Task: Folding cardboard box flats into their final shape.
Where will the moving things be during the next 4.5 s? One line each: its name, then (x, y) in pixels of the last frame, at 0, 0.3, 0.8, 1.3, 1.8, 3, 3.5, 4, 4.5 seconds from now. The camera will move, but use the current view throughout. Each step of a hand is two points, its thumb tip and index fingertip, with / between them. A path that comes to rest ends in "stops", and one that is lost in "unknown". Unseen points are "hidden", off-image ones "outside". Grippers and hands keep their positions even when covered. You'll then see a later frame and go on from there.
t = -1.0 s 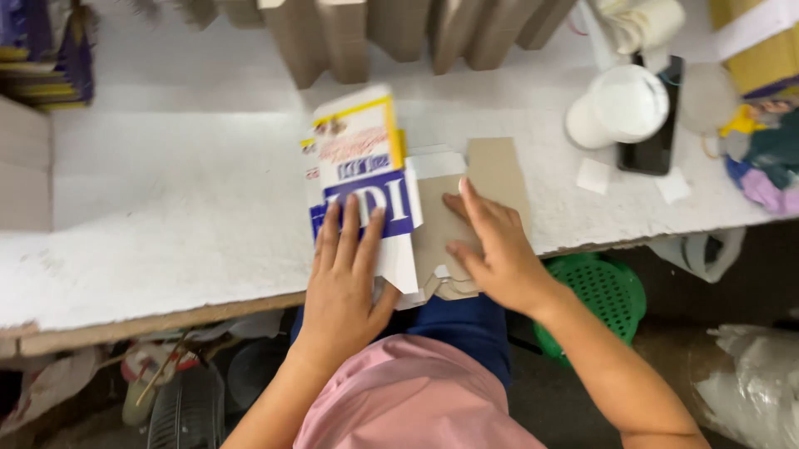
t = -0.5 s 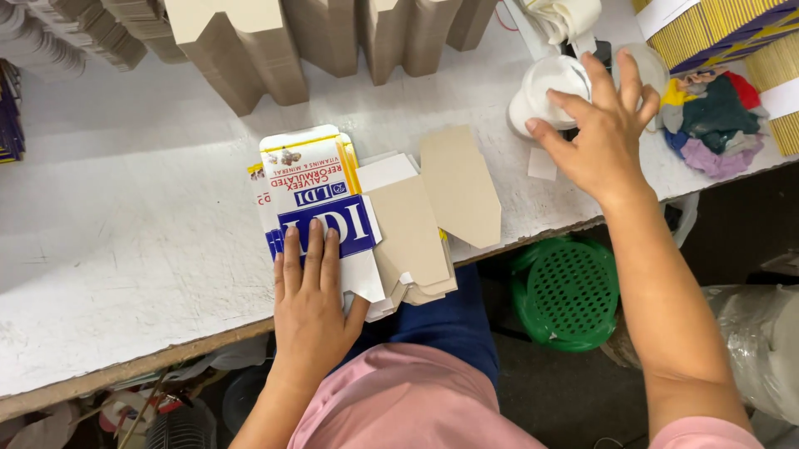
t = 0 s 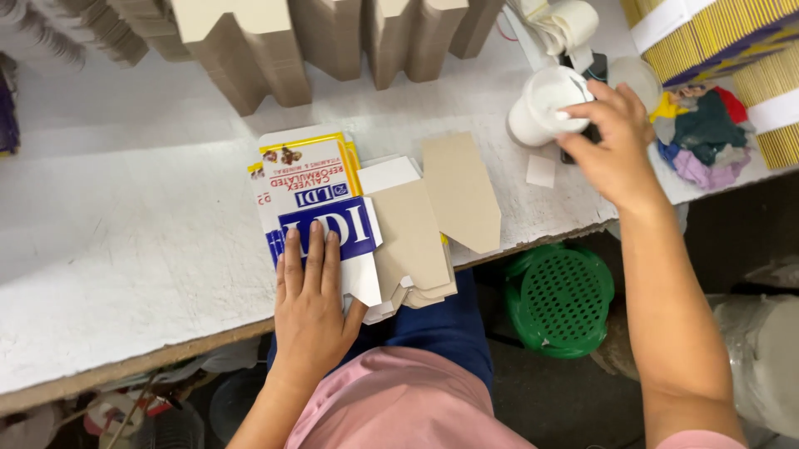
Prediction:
printed LDI cardboard box flat: (381, 218) (373, 221) (362, 222) (363, 219) (346, 223) (345, 233) (345, 233) hidden hidden
printed LDI cardboard box flat: hidden hidden hidden hidden hidden (333, 9) (326, 139) (340, 229) (371, 233)
left hand: (360, 290)/(326, 233) (361, 296)/(327, 235) (369, 297)/(330, 236) (367, 293)/(328, 233) (359, 281)/(328, 232) (392, 273)/(371, 224) (391, 275)/(369, 226) (331, 315)/(314, 276) (361, 306)/(333, 239)
right hand: (558, 141)/(564, 119) (449, 219)/(428, 196) (397, 222)/(375, 207) (451, 231)/(423, 212) (400, 236)/(395, 183) (404, 60)/(377, 6) (414, 198)/(371, 170) (395, 258)/(395, 201) (402, 232)/(371, 211)

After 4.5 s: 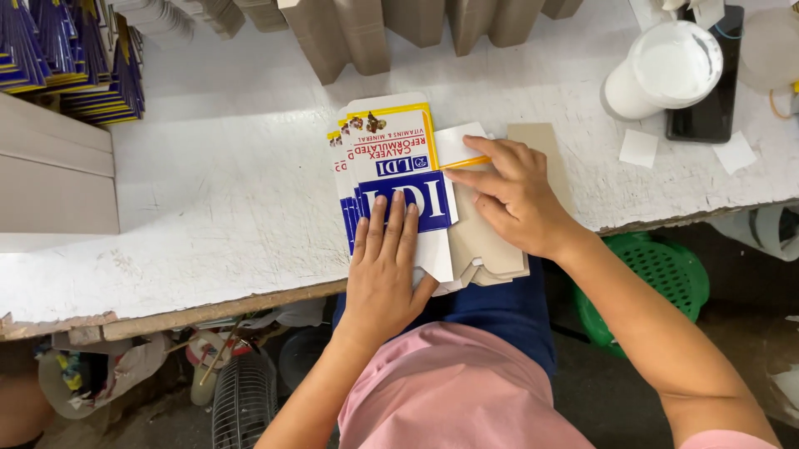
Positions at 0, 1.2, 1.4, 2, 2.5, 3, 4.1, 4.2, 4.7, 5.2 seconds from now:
printed LDI cardboard box flat: (449, 200) (438, 195) (433, 196) (432, 197) (432, 197) (432, 197) hidden hidden hidden hidden
printed LDI cardboard box flat: hidden hidden hidden hidden outside outside (436, 194) (439, 191) stops
left hand: (433, 272)/(410, 203) (431, 261)/(413, 204) (426, 258)/(416, 204) (451, 239)/(433, 200) (470, 242)/(457, 189) (467, 240)/(454, 186) (431, 268)/(389, 196) stops
right hand: (480, 201)/(450, 176) (484, 209)/(490, 151) (479, 206)/(491, 152) (474, 209)/(482, 156) (485, 15)/outside outside (476, 222)/(485, 152) (477, 215)/(465, 167) (464, 195)/(438, 170) (515, 221)/(484, 199)

